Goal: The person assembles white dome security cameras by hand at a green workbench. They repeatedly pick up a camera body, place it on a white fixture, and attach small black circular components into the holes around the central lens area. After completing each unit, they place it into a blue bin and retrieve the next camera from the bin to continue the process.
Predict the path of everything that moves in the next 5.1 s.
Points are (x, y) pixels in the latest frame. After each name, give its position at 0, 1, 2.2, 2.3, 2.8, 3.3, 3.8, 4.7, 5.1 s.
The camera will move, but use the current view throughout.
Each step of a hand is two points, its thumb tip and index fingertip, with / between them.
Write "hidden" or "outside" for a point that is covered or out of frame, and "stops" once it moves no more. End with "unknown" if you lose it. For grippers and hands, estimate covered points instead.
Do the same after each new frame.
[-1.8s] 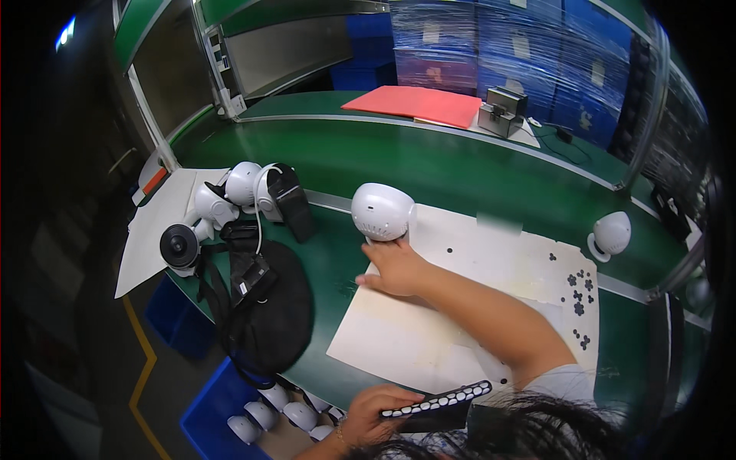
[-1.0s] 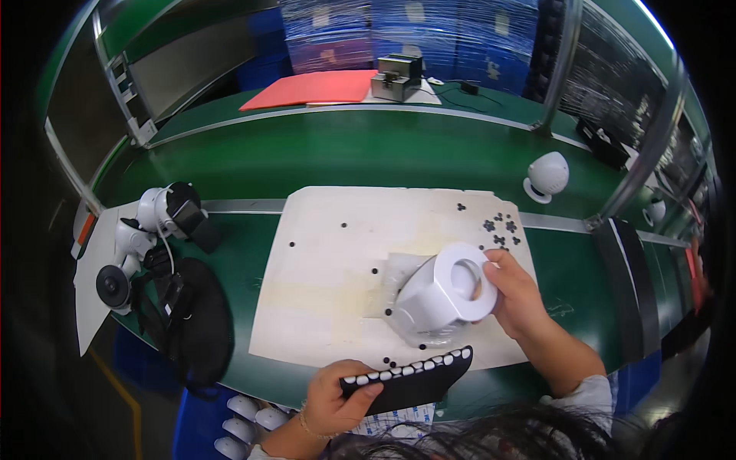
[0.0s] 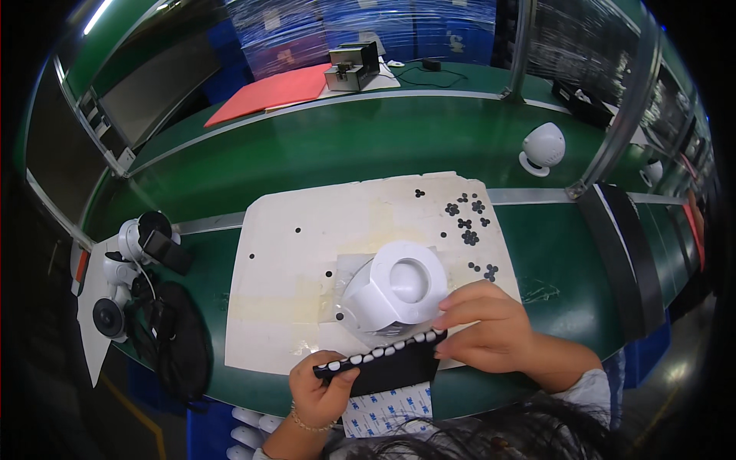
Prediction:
black adhesive pad sheet: (386, 370) (398, 365) (410, 366) (411, 367) (411, 371) (413, 369) stops
left hand: (352, 367)/(340, 362) (381, 374)/(374, 363) (383, 375)/(384, 366) (381, 378)/(388, 361) (384, 377)/(390, 362) (381, 371)/(388, 359) (389, 368)/(386, 358) (390, 364)/(383, 360) (393, 366)/(377, 362)
right hand: (444, 354)/(444, 344) (410, 403)/(393, 408) (427, 270)/(413, 240) (424, 276)/(414, 240) (404, 296)/(386, 272) (427, 326)/(425, 323) (432, 335)/(427, 319) (439, 329)/(440, 323) (448, 300)/(443, 299)

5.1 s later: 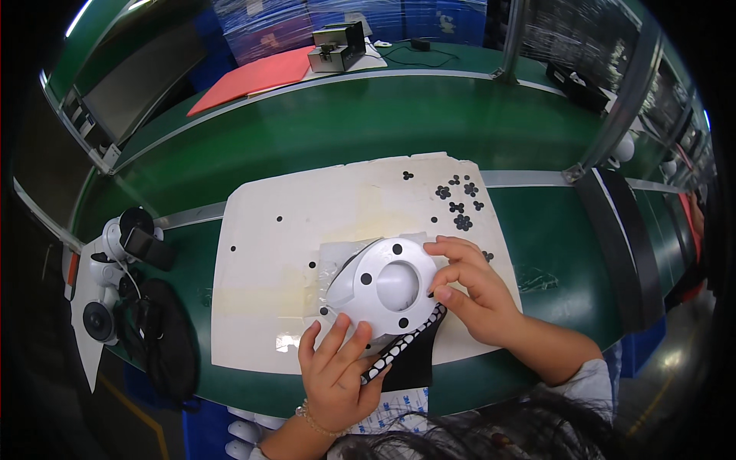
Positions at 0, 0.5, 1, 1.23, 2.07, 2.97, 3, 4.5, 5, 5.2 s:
white dome camera: (382, 287) (385, 287) (468, 154) (489, 122) (628, 154) stops
white dome camera: hidden hidden hidden hidden (280, 410) (189, 362) (196, 349) (188, 336) stops
white dome camera: hidden hidden hidden hidden (298, 433) (298, 433) (298, 433) (312, 400) (381, 283) (378, 286)
black adhesive pad sheet: (404, 360) (405, 359) (307, 322) (284, 308) (276, 307) stops
left hand: (382, 364)/(365, 360) (381, 363)/(366, 359) (273, 293)/(276, 278) (258, 280)/(240, 265) (288, 405)/(283, 420) (195, 390)/(178, 342) (192, 369)/(184, 329) outside/(252, 366) (374, 337)/(362, 286) (341, 342)/(328, 297)
right hand: (440, 294)/(435, 292) (452, 297)/(450, 277) (489, 165)/(485, 155) (486, 155)/(480, 145) (573, 225)/(568, 209) (256, 447)/(225, 456) (266, 446)/(235, 455) (373, 453)/(328, 319) (404, 300)/(412, 237) (403, 326)/(403, 228)

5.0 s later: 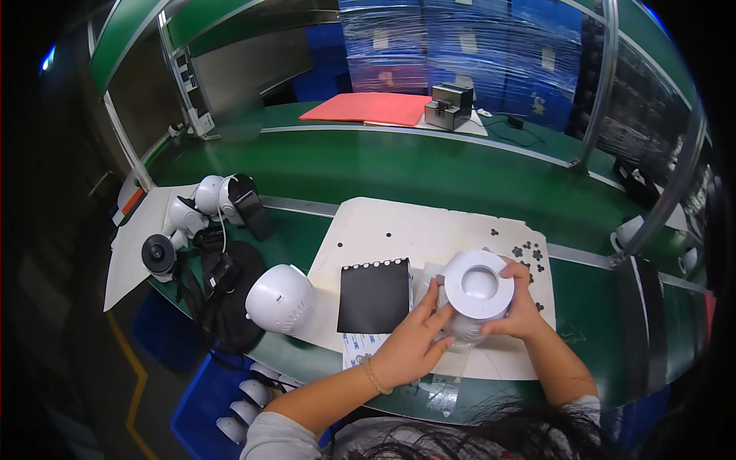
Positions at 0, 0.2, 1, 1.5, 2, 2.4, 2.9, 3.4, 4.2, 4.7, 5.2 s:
black adhesive pad sheet: (374, 300) (374, 300) (364, 368) (431, 381) (438, 364) (439, 365) (437, 369) (432, 368) (442, 364) (449, 368) (443, 375)
left hand: (452, 339)/(457, 297) (423, 339)/(427, 299) (324, 348)/(311, 329) (413, 372)/(407, 356) (418, 354)/(408, 352) (419, 357)/(410, 356) (424, 366)/(412, 361) (414, 368)/(411, 355) (424, 368)/(422, 356) (437, 368)/(443, 353) (430, 372)/(440, 356)
right hand: (479, 318)/(500, 270) (467, 342)/(493, 264) (519, 303)/(518, 249) (461, 360)/(463, 331) (491, 357)/(495, 346) (476, 351)/(478, 331) (475, 349)/(476, 339) (510, 327)/(508, 320) (479, 350)/(482, 322) (509, 296)/(526, 248) (508, 305)/(513, 281)

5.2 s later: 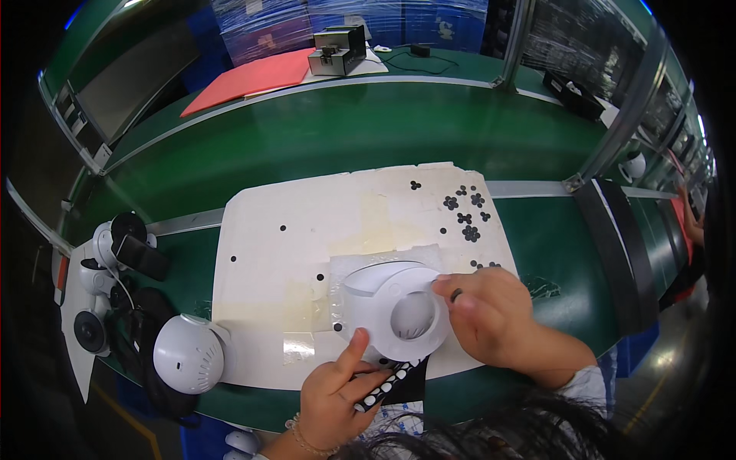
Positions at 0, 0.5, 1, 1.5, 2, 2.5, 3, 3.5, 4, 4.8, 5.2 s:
white dome camera: (190, 353) (190, 353) (190, 353) (190, 353) (190, 353) (190, 353) (190, 353) (190, 353) (190, 353) (190, 353) (186, 339)
white dome camera: (397, 310) (394, 311) (391, 311) (391, 311) (389, 313) (389, 317) (393, 316) (392, 318) (391, 318) (478, 167) (478, 167)
black adhesive pad sheet: (398, 385) (399, 387) (400, 387) (399, 384) (399, 385) (394, 387) (398, 382) (397, 381) (396, 383) (335, 458) outside
left hand: (380, 388)/(384, 371) (387, 389)/(390, 371) (383, 396)/(390, 372) (384, 381)/(384, 364) (385, 382)/(385, 361) (388, 380)/(387, 369) (390, 383)/(388, 369) (387, 382)/(385, 367) (390, 383)/(388, 367) outside/(327, 452) outside/(323, 454)
right hand: (455, 300)/(452, 285) (413, 290)/(426, 222) (418, 297)/(407, 276) (413, 349)/(410, 345) (415, 352)/(406, 344) (419, 371)/(417, 363) (443, 341)/(442, 333) (442, 343)/(439, 333) (435, 338)/(426, 298) (391, 214)/(376, 204) (244, 396)/(216, 373)

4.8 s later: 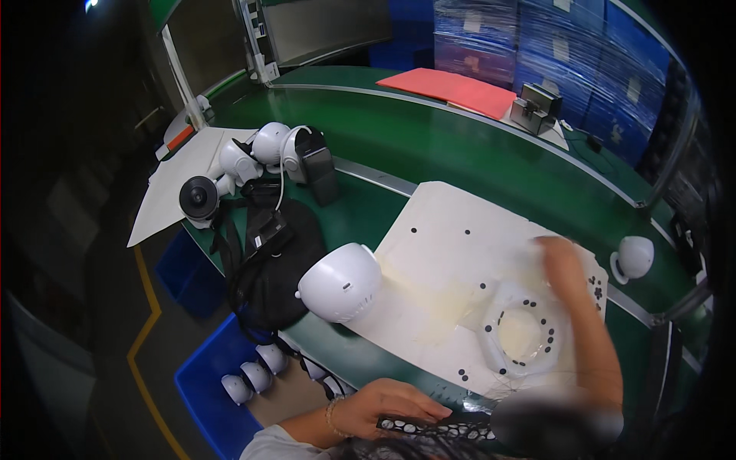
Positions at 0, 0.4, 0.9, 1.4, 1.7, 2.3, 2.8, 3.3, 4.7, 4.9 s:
white dome camera: (340, 283) (344, 266) (543, 330) (559, 327) (559, 327) (559, 327) (559, 327) (546, 332) stops
black adhesive pad sheet: (437, 429) (435, 428) (468, 412) (458, 401) (464, 398) (469, 403) (471, 402) (462, 403) stops
left hand: (410, 439)/(433, 421) (403, 440)/(427, 422) (475, 407)/(487, 387) (500, 394)/(511, 376) (501, 393)/(514, 375) (494, 398)/(513, 382) (493, 394)/(513, 377) (477, 395)/(499, 381) (476, 405)/(504, 382) (481, 401)/(506, 381)
right hand: (545, 268)/(538, 255) (352, 343)/(345, 310) (578, 324)/(579, 310) (525, 397)/(537, 379) (534, 405)/(546, 394) (531, 406)/(537, 391) (570, 369)/(601, 336) (576, 330)/(609, 282) (558, 326)/(587, 284) (555, 342)/(564, 319)

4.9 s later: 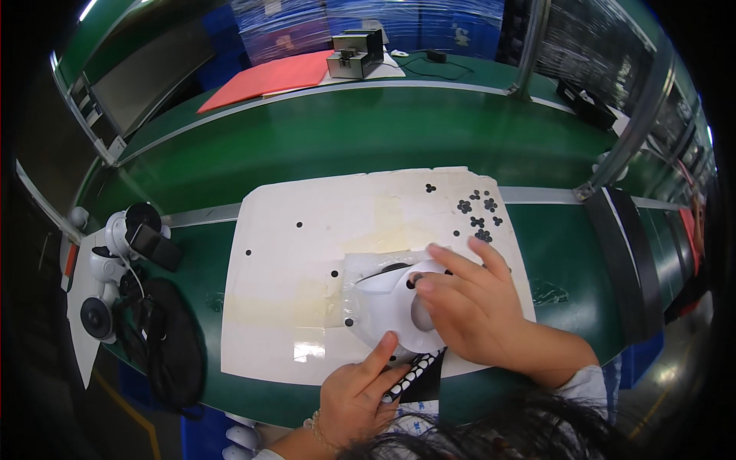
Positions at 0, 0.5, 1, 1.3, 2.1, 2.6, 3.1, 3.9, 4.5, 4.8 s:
white dome camera: (406, 308) (407, 306) (411, 307) (413, 305) (412, 305) (421, 296) (505, 134) (510, 168) stops
white dome camera: hidden hidden hidden hidden hidden hidden hidden (325, 408) (202, 382) (185, 340)
black adhesive pad sheet: (416, 379) (417, 379) (418, 377) (416, 375) (416, 375) (408, 376) (287, 318) (261, 334) stops
left hand: (395, 393)/(405, 366) (395, 383)/(403, 364) (403, 378)/(403, 366) (403, 378)/(400, 365) (399, 377)/(396, 363) (385, 377)/(382, 361) (249, 293)/(230, 278) (313, 400)/(311, 398) (195, 377)/(201, 327) (150, 313)/(149, 297)
right hand: (433, 308)/(419, 286) (428, 343)/(429, 341) (442, 359)/(440, 340) (433, 373)/(437, 365) (458, 335)/(458, 325) (462, 303)/(451, 280) (495, 160)/(493, 154) (560, 253)/(551, 243) (311, 437)/(305, 427) (389, 419)/(388, 398)

